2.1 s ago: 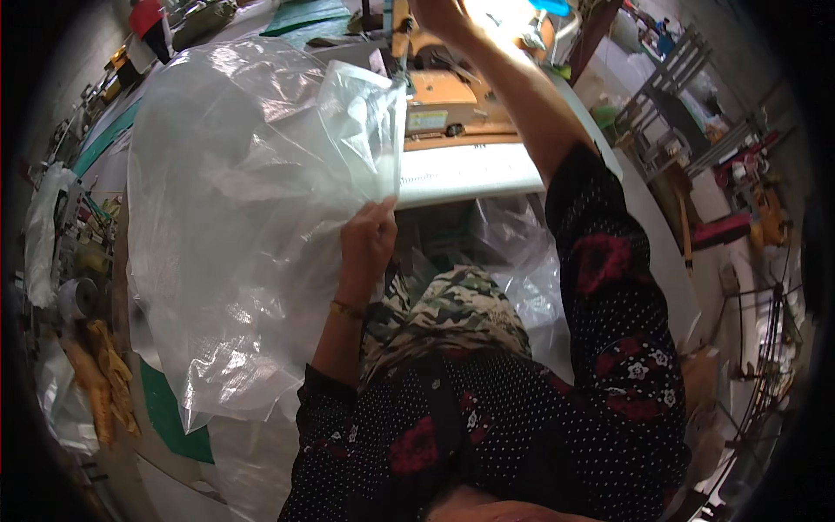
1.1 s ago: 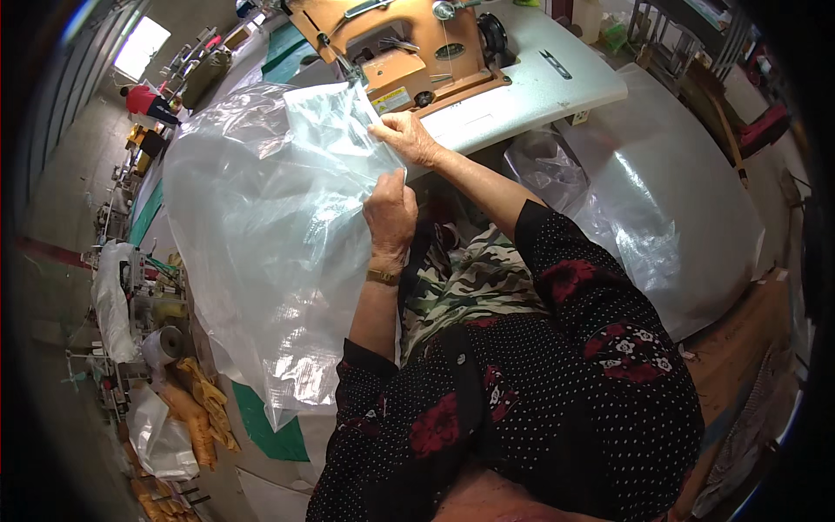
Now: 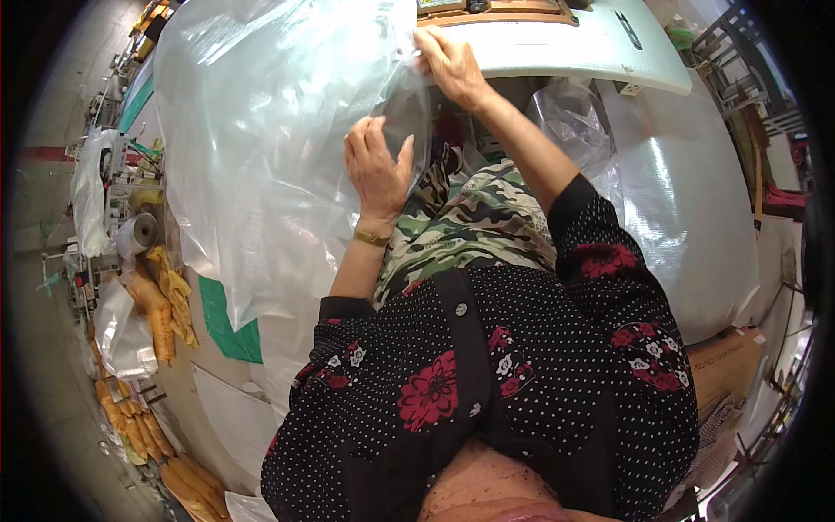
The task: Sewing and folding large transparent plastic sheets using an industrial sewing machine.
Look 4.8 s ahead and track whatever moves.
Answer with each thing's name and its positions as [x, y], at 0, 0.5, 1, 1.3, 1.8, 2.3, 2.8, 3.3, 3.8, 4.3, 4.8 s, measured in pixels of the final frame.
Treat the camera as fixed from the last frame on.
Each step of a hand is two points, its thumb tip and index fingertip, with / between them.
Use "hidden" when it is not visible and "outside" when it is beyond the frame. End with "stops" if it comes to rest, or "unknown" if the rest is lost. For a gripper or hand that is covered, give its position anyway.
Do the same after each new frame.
large transparent plastic sheet with folded hem: [280, 130] [280, 124] [275, 126] [280, 139] [269, 172] [268, 158] [250, 107] [273, 167] [272, 206] [273, 217] [272, 215]
left hand: [410, 141]/[383, 116] [342, 162]/[323, 140] [277, 159]/[270, 145] [282, 199]/[280, 199] [369, 221]/[367, 213] [362, 209]/[361, 211] [327, 216]/[327, 220] [374, 207]/[376, 202] [387, 207]/[375, 180] [378, 192]/[373, 182] [372, 202]/[368, 170]
right hand: [418, 38]/[411, 53] [401, 167]/[403, 169] [375, 219]/[373, 231] [399, 211]/[400, 220] [374, 253]/[385, 245] [378, 266]/[375, 254] [244, 135]/[238, 107] [388, 111]/[392, 101] [391, 159]/[384, 149] [394, 159]/[388, 150] [383, 140]/[381, 128]

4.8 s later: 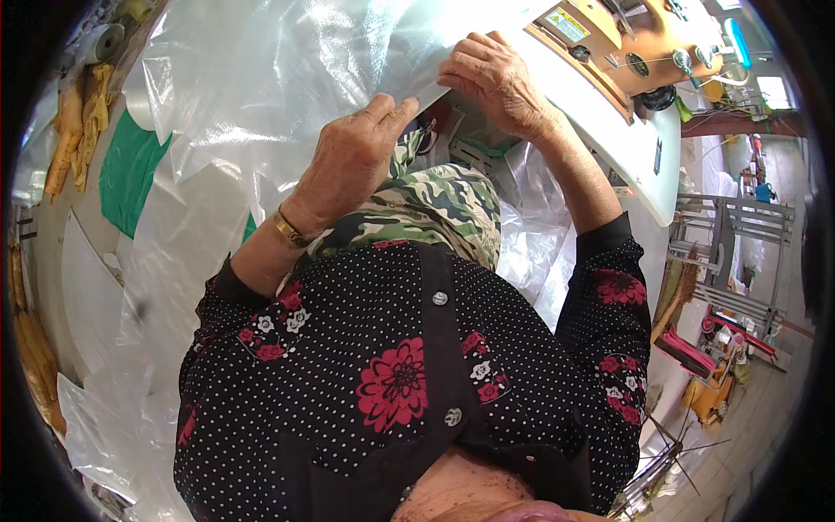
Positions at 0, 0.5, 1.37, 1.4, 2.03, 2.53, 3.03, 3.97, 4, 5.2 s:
large transparent plastic sheet with folded hem: [280, 72] [301, 32] outside outside outside [338, 3] [318, 10] [334, 12] [336, 12] outside
left hand: [392, 128]/[415, 98] [397, 117]/[407, 103] [450, 146]/[465, 133] [452, 139]/[468, 127] [521, 33]/[528, 28] [455, 80]/[451, 63] [450, 84]/[441, 74] [444, 99]/[440, 96] [443, 99]/[439, 95] [417, 96]/[414, 93]
right hand: [442, 84]/[447, 73] [481, 49]/[498, 40] [536, 13]/[525, 28] [536, 13]/[527, 29] [541, 8]/[524, 20] [501, 53]/[489, 61] [404, 114]/[398, 119] [386, 162]/[403, 177] [386, 162]/[403, 178] [351, 95]/[354, 90]

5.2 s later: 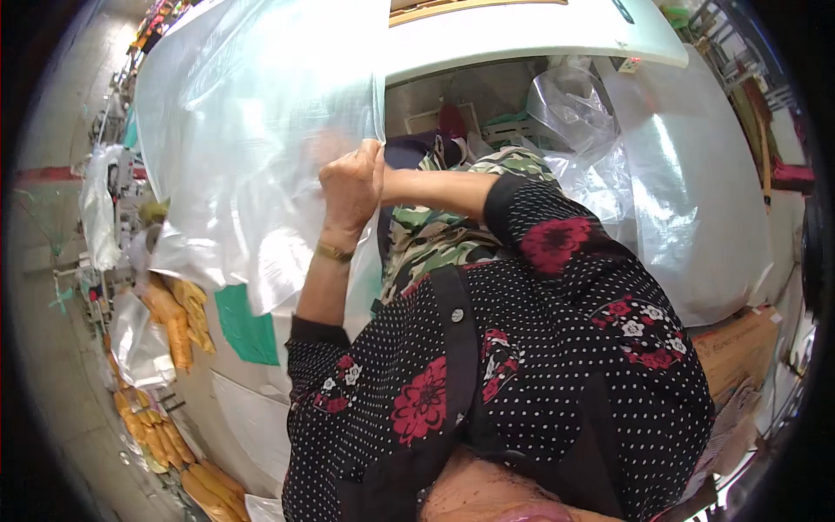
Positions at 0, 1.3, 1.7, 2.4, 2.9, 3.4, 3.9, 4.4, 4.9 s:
large transparent plastic sheet with folded hem: [254, 137] [282, 209] [277, 210] [283, 163] [274, 112] [263, 85] [250, 83] [254, 88] [242, 84]
left hand: [380, 151]/[377, 151] [380, 161]/[365, 135] [375, 150]/[369, 127] [390, 159]/[391, 135] [424, 162]/[425, 139] [416, 92]/[422, 74] [392, 10]/[389, 1] [396, 45]/[397, 34] [387, 6]/[383, 3]
right hand: [349, 180]/[349, 175] [391, 137]/[390, 128] [380, 111]/[383, 92] [400, 30]/[401, 13] [387, 7]/[405, 15] outside/[399, 11] outside/[386, 5] outside outside

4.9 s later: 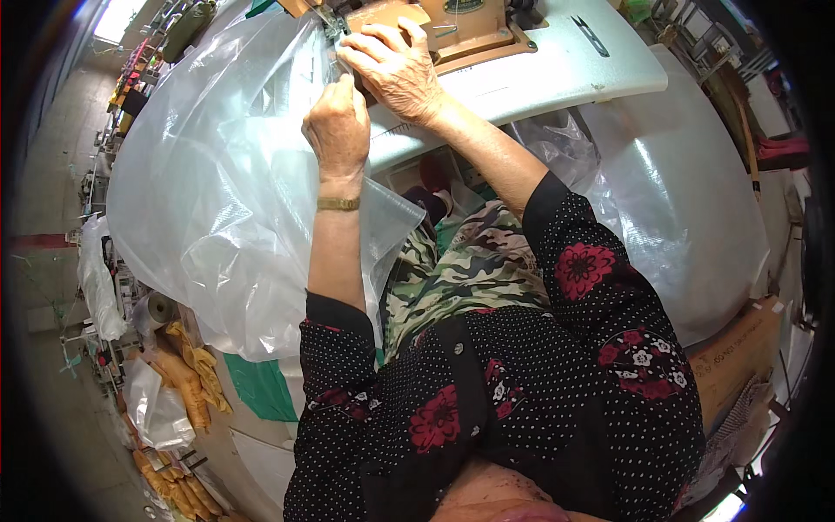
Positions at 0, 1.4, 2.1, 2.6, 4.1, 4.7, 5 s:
large transparent plastic sheet with folded hem: [228, 189] [229, 189] [222, 207] [225, 198] [229, 221] [264, 227] [275, 207]
small dark thread snips: [590, 35] [581, 30] [575, 28] [577, 27] [518, 18] [604, 50] [604, 50]
left hand: [355, 90]/[352, 87] [333, 94]/[332, 85] [308, 66]/[308, 64] [300, 91]/[298, 95] [275, 112]/[272, 113] [351, 139]/[333, 141] [228, 316]/[211, 305]
right hand: [356, 68]/[342, 52] [584, 40]/[588, 36] [567, 30]/[583, 29] [568, 30]/[582, 24] [522, 33]/[530, 13] [369, 110]/[345, 85] [351, 125]/[342, 96]

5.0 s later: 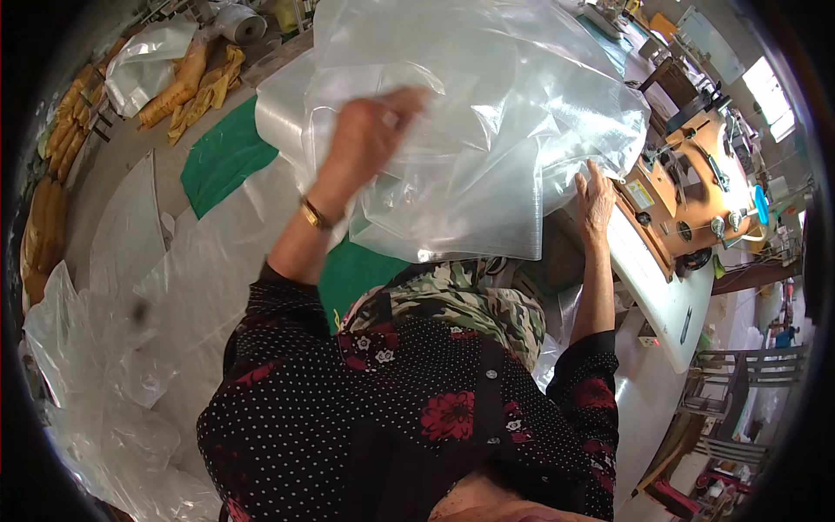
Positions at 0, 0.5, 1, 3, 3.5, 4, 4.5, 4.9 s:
large transparent plastic sheet with folded hem: [463, 124] [460, 109] outside [202, 93] hidden hidden hidden hidden
large whitish translucent plastic sheet: [215, 268] [215, 268] [215, 268] hidden [315, 190] [381, 192] [376, 188] [314, 155]
left hand: [423, 119]/[423, 96] [322, 43]/[325, 44] [176, 20]/outside unknown
right hand: [576, 176]/[591, 161] [575, 179]/[581, 170] [343, 98]/[386, 43] [442, 90]/[437, 119] [400, 246]/[387, 253] [511, 168]/[522, 166] [522, 264]/[530, 266] [544, 314]/[554, 314]

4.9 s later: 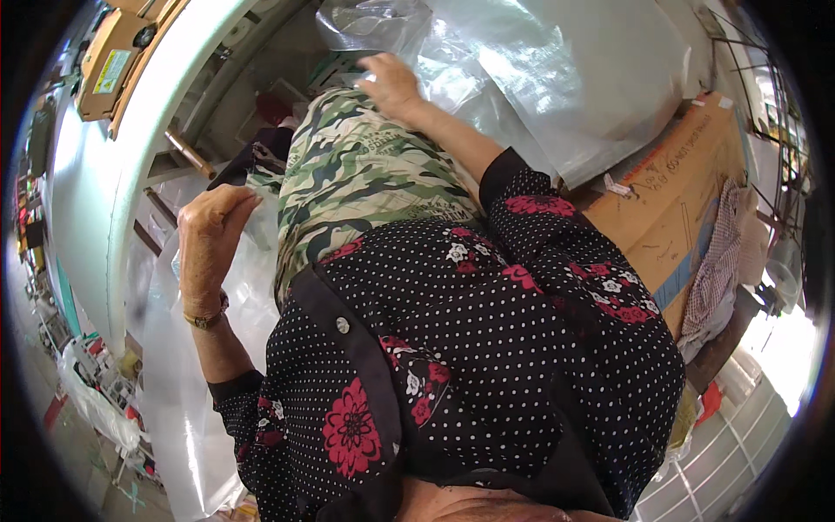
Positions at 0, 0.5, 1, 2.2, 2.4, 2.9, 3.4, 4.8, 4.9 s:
large whitish translucent plastic sheet: [183, 365] [200, 378] [205, 402] [190, 433] [204, 459] [201, 418] [190, 374] [190, 418] [186, 425]
smaller clear plastic sheet: [463, 98] [434, 120] [386, 77] [92, 311] [97, 342] [120, 225] [118, 232] [67, 294] [64, 301]
left hand: [250, 201]/[243, 199] [245, 204]/[235, 204] [254, 190]/[205, 127] [57, 243]/[64, 256] [55, 345]/[63, 355] [65, 373]/[69, 355] [73, 385]/[68, 358] [80, 422]/[87, 434] [79, 432]/[87, 441]
right hand: [356, 84]/[361, 68] [411, 69]/[408, 66] [486, 18]/outside unknown

